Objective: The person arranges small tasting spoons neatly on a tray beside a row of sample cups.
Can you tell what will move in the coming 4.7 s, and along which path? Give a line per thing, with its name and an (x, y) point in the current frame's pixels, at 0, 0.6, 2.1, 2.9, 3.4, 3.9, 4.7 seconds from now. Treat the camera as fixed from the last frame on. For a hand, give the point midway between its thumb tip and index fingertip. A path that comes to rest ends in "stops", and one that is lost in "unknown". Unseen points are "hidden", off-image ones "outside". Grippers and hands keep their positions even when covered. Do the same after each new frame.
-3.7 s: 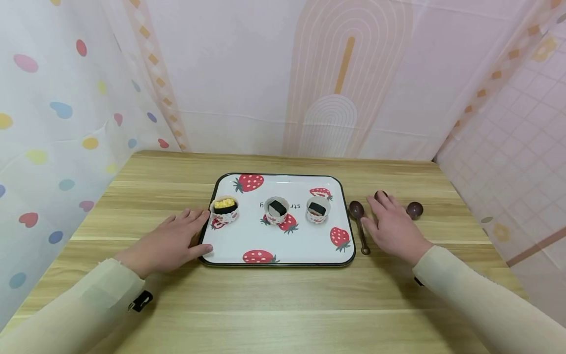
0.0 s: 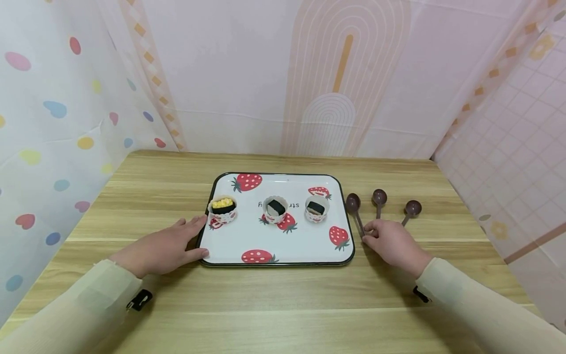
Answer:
brown plastic tasting spoon: (356, 216) (356, 206) (331, 200) (309, 203) (292, 205) (273, 203) (253, 210)
right hand: (349, 238) (346, 226) (322, 223) (300, 226) (283, 228) (264, 225) (241, 230)

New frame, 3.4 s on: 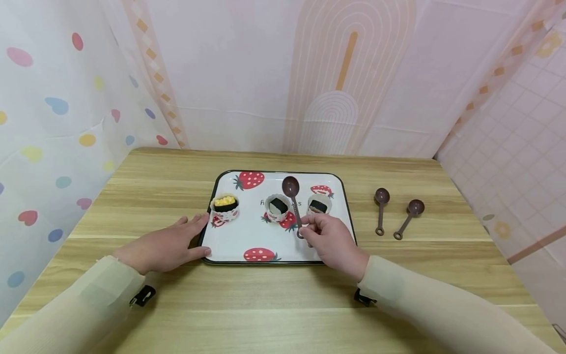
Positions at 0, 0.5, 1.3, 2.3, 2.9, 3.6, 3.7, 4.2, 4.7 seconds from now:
brown plastic tasting spoon: (294, 204) (276, 201) (255, 208) (254, 218) stops
right hand: (286, 227) (267, 224) (243, 228) (240, 233) (242, 235) (245, 234) (246, 233) (253, 216) (266, 202)

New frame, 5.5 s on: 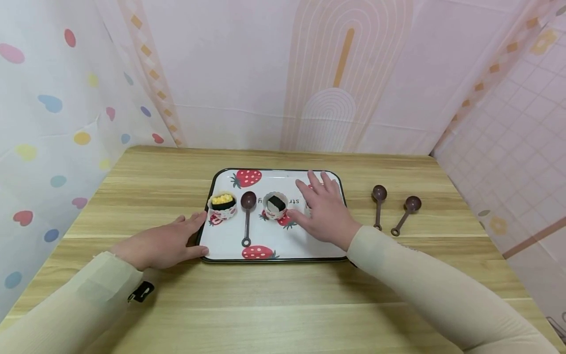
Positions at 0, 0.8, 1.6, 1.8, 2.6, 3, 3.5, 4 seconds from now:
right hand: (280, 196) (298, 193) (330, 187) (337, 188) (361, 206) (363, 222) (364, 227) (364, 226)

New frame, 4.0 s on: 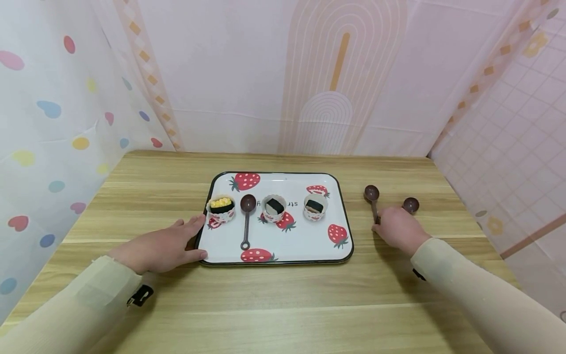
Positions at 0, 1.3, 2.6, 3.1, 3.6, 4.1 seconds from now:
brown plastic tasting spoon: (374, 206) (369, 202) (358, 187) (350, 188) (342, 188) (334, 191)
right hand: (362, 228) (360, 223) (347, 212) (339, 213) (332, 213) (324, 215)

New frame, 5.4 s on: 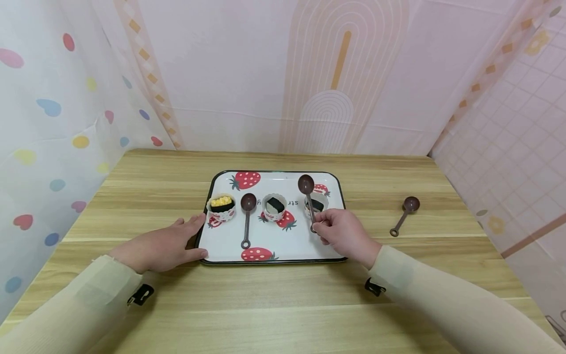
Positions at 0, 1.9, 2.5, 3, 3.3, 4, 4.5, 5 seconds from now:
brown plastic tasting spoon: (310, 200) (297, 210) (294, 213) stops
right hand: (300, 226) (288, 236) (286, 238) stops

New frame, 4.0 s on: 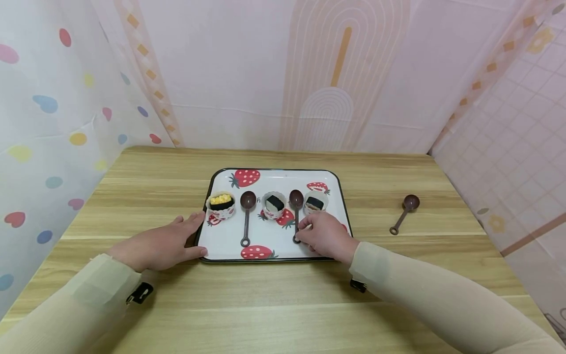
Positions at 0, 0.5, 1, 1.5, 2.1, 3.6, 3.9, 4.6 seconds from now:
right hand: (283, 235) (282, 238) (283, 236) (282, 224) (292, 206) (318, 195) (324, 195) (335, 196)

